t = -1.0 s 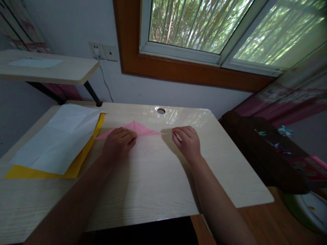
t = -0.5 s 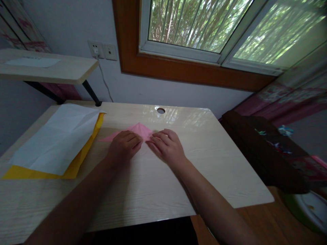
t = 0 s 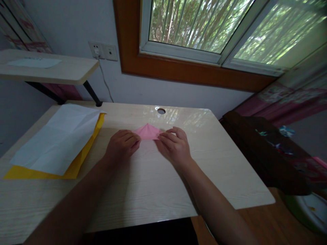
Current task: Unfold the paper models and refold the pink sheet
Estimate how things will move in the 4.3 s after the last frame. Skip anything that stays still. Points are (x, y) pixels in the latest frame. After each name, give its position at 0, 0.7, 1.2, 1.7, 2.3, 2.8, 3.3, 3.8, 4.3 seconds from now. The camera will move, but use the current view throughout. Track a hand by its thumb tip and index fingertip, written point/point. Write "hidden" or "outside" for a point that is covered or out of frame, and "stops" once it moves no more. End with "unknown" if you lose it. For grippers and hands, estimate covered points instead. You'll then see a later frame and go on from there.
pink paper sheet: (148, 133) (153, 127) (154, 125) (155, 133) (153, 162) (149, 163) (147, 163) (144, 166) (144, 164)
left hand: (138, 141)/(140, 141) (125, 128)/(126, 127) (125, 126)/(135, 126) (141, 139)/(140, 130) (144, 144)/(146, 138) (145, 145)/(146, 136) (144, 143)/(144, 135) (145, 143)/(145, 137) (141, 139)/(142, 133)
right hand: (159, 141)/(156, 138) (177, 131)/(174, 130) (170, 132)/(169, 132) (166, 135)/(167, 133) (153, 148)/(151, 140) (154, 146)/(151, 142) (154, 145)/(152, 140) (151, 147)/(151, 139) (155, 144)/(154, 138)

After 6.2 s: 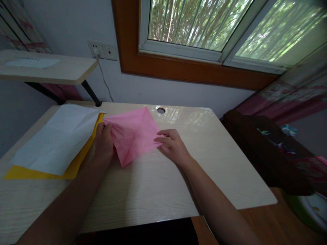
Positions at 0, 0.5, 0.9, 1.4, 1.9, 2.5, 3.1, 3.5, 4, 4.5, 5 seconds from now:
pink paper sheet: (133, 133) (136, 128) (142, 130) (150, 125) (155, 120) (151, 122) (151, 126) (149, 134) stops
right hand: (159, 144)/(155, 141) (168, 136)/(163, 133) (173, 134)/(167, 132) (179, 129)/(176, 128) (178, 128)/(178, 126) (178, 128)/(181, 125) (176, 130)/(177, 124) (154, 146)/(151, 133) (158, 141)/(155, 136) (159, 141)/(156, 136) (160, 142)/(158, 137)

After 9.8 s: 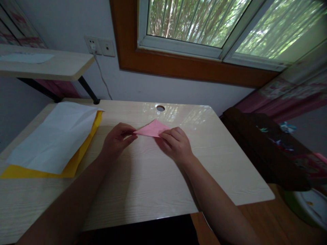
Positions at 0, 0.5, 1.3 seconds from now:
pink paper sheet: (154, 129) (157, 131) (146, 141)
left hand: (137, 137)/(134, 131) (137, 136)/(135, 125) (135, 132)/(138, 123)

